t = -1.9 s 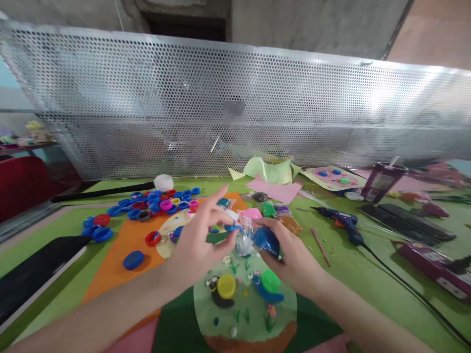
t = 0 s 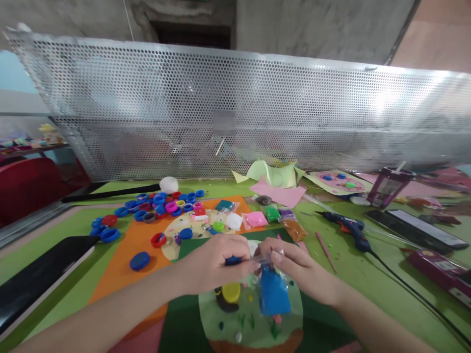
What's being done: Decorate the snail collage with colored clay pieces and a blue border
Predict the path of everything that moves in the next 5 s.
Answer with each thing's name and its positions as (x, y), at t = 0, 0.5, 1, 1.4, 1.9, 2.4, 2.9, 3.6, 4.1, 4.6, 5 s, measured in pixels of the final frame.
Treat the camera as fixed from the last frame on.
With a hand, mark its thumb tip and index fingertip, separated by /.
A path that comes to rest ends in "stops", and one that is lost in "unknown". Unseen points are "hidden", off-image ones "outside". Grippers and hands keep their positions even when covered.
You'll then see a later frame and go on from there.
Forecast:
plastic bag of blue clay: (273, 288) (266, 296) (266, 310) (270, 325) (285, 295) (282, 234) (292, 234) stops
strip of blue clay: (233, 260) (229, 261) (230, 274) (232, 284) (218, 261) (209, 246) (204, 237) (222, 236) (226, 237) (227, 238) (237, 244)
round green snail collage: (251, 302) (251, 302) (251, 302) (251, 302) (251, 302) (251, 302) (251, 302) (251, 302) (251, 302) (251, 302) (262, 313)
left hand: (258, 265)/(232, 273) (254, 269)/(229, 275) (264, 288)/(231, 299) (266, 305)/(233, 302) (256, 263)/(246, 273) (226, 235)/(234, 239) (215, 232)/(216, 233) (222, 239)/(230, 235) (227, 238)/(235, 235) (228, 240)/(238, 235) (234, 247)/(241, 245)
right hand: (268, 250)/(268, 268) (270, 262)/(282, 274) (271, 278)/(280, 285) (260, 293)/(281, 311) (265, 263)/(288, 276) (277, 221)/(276, 221) (290, 216)/(291, 214) (261, 237)/(254, 243) (253, 241)/(248, 240) (256, 246)/(248, 249) (253, 248)/(247, 253)

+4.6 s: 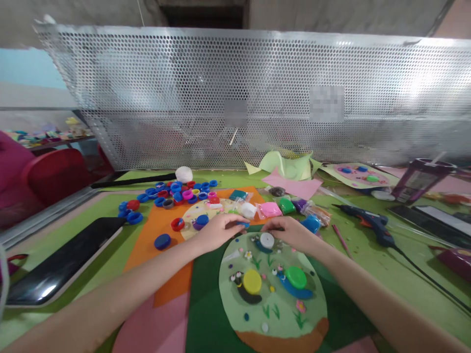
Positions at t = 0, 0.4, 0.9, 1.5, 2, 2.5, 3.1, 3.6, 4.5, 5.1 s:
strip of blue clay: (242, 225) (251, 232) (255, 239) (254, 240) (256, 240) (255, 242) (254, 241) stops
round green snail collage: (273, 288) (281, 294) stops
left hand: (244, 227)/(252, 223) (249, 233)/(256, 232) (250, 242)/(266, 221) (246, 243)/(257, 209) (237, 246)/(253, 209) (253, 245)/(249, 201) (236, 251)/(249, 214) (238, 255)/(241, 215) (241, 270)/(249, 227) (241, 274)/(248, 226)

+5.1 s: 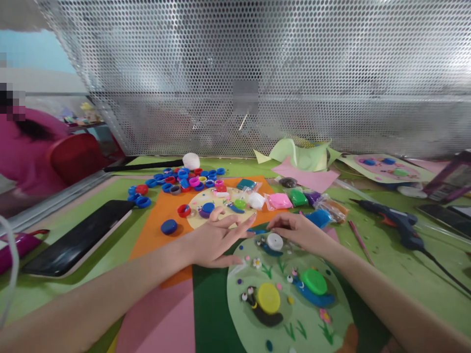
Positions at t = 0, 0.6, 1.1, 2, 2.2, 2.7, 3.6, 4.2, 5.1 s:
left hand: (245, 266)/(256, 217) (245, 251)/(252, 209) (242, 246)/(255, 213) (237, 215)/(230, 190) (240, 242)/(236, 194) (237, 252)/(231, 205) (235, 257)/(236, 210) (237, 274)/(239, 225) (233, 287)/(235, 225)

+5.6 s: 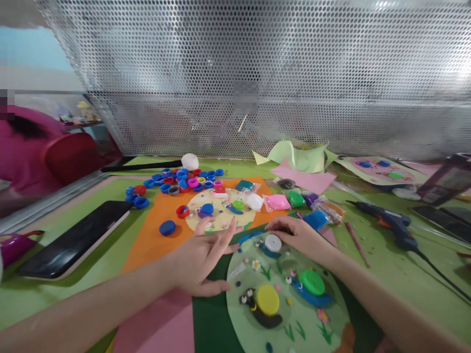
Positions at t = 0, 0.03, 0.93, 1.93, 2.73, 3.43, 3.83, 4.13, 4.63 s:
left hand: (233, 294)/(234, 222) (233, 294)/(234, 222) (234, 292)/(239, 222) (246, 295)/(254, 218) (224, 280)/(234, 208) (231, 293)/(240, 218) (227, 290)/(235, 218) (238, 273)/(243, 205) (248, 253)/(255, 198)
right hand: (272, 232)/(267, 231) (272, 232)/(267, 231) (274, 232)/(268, 231) (273, 232)/(268, 231) (273, 232)/(267, 231) (276, 233)/(259, 232) (276, 233)/(258, 232) (274, 231)/(267, 231) (276, 232)/(273, 238)

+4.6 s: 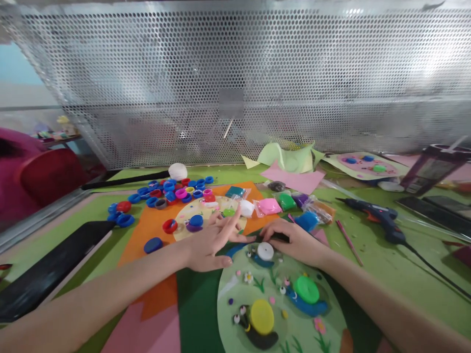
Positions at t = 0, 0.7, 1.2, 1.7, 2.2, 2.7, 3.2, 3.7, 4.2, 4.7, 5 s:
strip of blue clay: (240, 246) (241, 244) (237, 242) (232, 240) (234, 241) (234, 241) (233, 242) (233, 241) (233, 241) (237, 242) (238, 242)
round green snail collage: (280, 300) (280, 300) (276, 295) (253, 289) stops
left hand: (237, 268)/(243, 206) (240, 271)/(251, 209) (221, 336)/(221, 235) (199, 321)/(215, 238) (194, 323)/(216, 239) (192, 324)/(214, 240) unknown
right hand: (268, 240)/(265, 246) (270, 241)/(264, 246) (275, 237)/(266, 243) (265, 244)/(246, 228) (272, 241)/(247, 230) (286, 239)/(254, 232) (268, 235)/(244, 229) (273, 233)/(253, 215) (271, 238)/(244, 228) (275, 240)/(254, 224) (274, 248)/(257, 220)

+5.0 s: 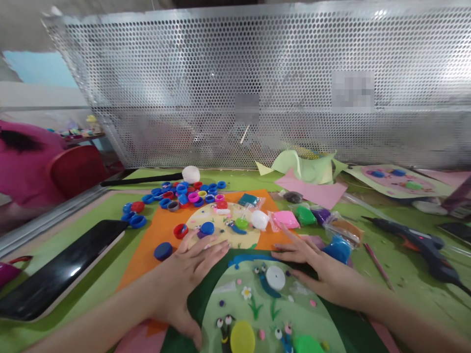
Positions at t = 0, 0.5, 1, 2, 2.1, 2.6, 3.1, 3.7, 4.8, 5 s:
strip of blue clay: (252, 257) (252, 257) (250, 260) (253, 261) (254, 261) (267, 256) (267, 258) (264, 258) (254, 262) (254, 263)
left hand: (199, 350)/(229, 250) (201, 352)/(230, 250) outside/(230, 255) (211, 339)/(229, 247) (214, 337)/(231, 245) (244, 330)/(259, 239) (243, 329)/(259, 239) (238, 318)/(249, 232) (205, 335)/(222, 241) (207, 341)/(225, 246)
right hand: (294, 269)/(275, 235) (295, 258)/(291, 218) (294, 266)/(280, 229) (296, 270)/(272, 242) (297, 270)/(271, 244) (305, 269)/(282, 244) (301, 275)/(272, 254) (294, 265)/(269, 234) (294, 269)/(264, 243) (292, 267)/(264, 241)

